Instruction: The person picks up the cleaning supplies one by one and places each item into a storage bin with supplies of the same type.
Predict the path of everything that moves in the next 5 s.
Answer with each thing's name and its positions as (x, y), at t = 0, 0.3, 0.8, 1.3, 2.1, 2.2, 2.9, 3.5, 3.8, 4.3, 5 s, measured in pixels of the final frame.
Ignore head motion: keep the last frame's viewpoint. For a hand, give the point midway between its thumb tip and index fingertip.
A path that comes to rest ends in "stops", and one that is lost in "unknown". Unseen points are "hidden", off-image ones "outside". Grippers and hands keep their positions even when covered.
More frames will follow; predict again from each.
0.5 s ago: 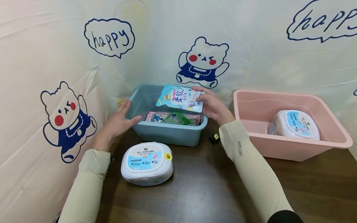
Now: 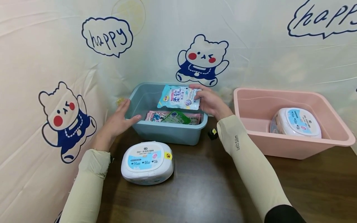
light blue detergent pouch: (179, 97) (180, 99) (180, 117) stops
white oval tub with blue label: (147, 162) (147, 162) (147, 162) (147, 162) (147, 162) (147, 162) (147, 162) (149, 164) (151, 164) (160, 164) (192, 155)
right hand: (186, 91) (184, 92) (185, 90) (195, 88) (273, 113) (288, 118) (329, 124) stops

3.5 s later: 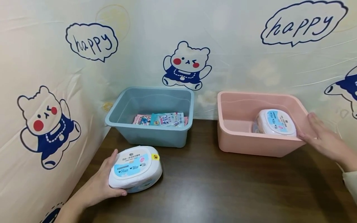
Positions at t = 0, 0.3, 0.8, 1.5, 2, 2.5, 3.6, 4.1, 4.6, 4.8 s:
white oval tub with blue label: (136, 168) (137, 168) (147, 167) (178, 156) (194, 144) (204, 130) (225, 111) (243, 101) (251, 107) (251, 110)
left hand: (116, 169) (121, 170) (135, 174) (166, 163) (183, 153) (192, 139) (215, 111) (236, 100) (248, 105) (247, 108)

